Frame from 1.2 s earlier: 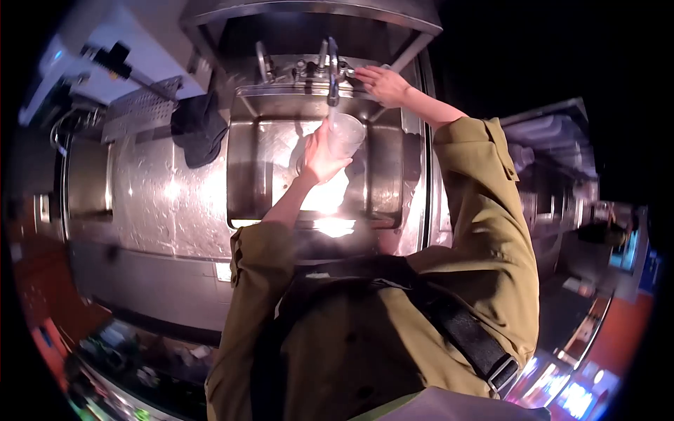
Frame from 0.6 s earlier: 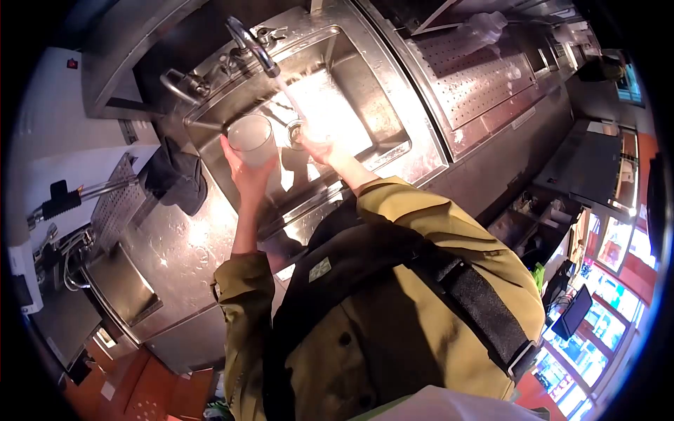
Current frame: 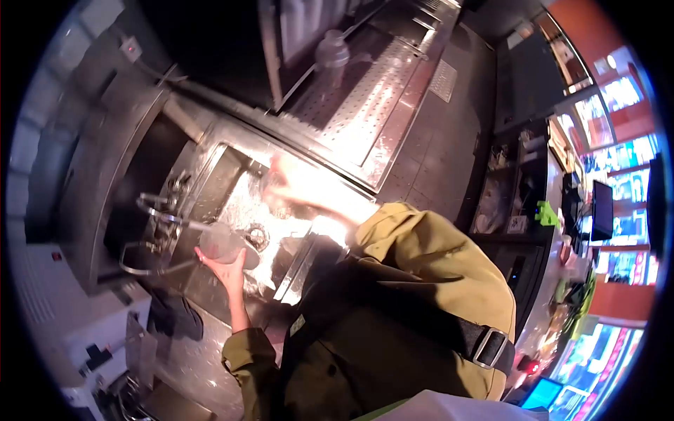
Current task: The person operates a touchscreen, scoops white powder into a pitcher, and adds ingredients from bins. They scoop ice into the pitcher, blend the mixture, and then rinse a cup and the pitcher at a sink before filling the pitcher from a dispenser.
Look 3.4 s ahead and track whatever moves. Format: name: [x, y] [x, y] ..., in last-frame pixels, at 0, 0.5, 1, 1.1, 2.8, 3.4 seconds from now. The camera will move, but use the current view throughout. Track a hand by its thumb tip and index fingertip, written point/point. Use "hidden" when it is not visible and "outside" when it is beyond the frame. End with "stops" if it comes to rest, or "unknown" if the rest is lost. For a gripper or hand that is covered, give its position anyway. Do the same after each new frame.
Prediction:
clear plastic shaker cup: [224, 245] [245, 234] [236, 224] [228, 249] [283, 159] [290, 103]
clear shaker lid: hidden hidden [354, 101] [281, 178] [293, 116] hidden
left hand: [241, 250]/[197, 248] [245, 225]/[210, 248] [254, 229]/[213, 237] [240, 248]/[203, 266] [269, 178]/[291, 173] [287, 119]/[304, 110]
right hand: [269, 191]/[275, 171] [391, 64]/[400, 53] [351, 107]/[354, 93] [280, 175]/[276, 172] [309, 110]/[303, 67] [425, 101]/[422, 78]

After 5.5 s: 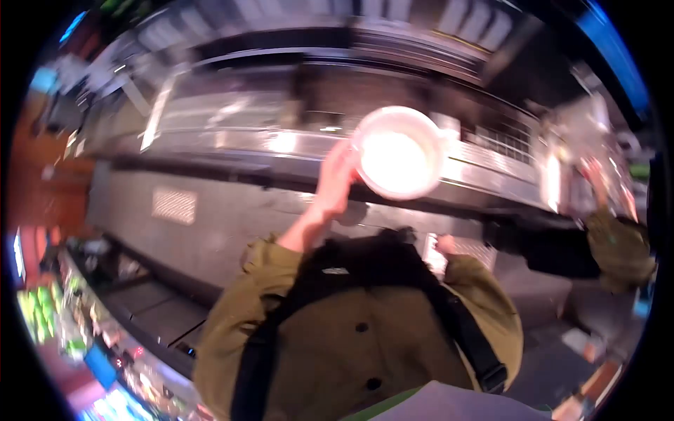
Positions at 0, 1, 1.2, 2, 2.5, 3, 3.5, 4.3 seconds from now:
translucent plastic pitcher: [398, 154] [79, 168] [79, 156] [74, 131] [87, 113] [101, 94] [89, 93] [90, 89]
left hand: [356, 149]/[364, 139] [74, 183]/[77, 179] [74, 170]/[76, 166] [70, 139]/[72, 136] unknown
right hand: [436, 241]/[439, 240] [81, 104]/[81, 103] [72, 98]/[70, 97] [60, 80]/[61, 78] unknown

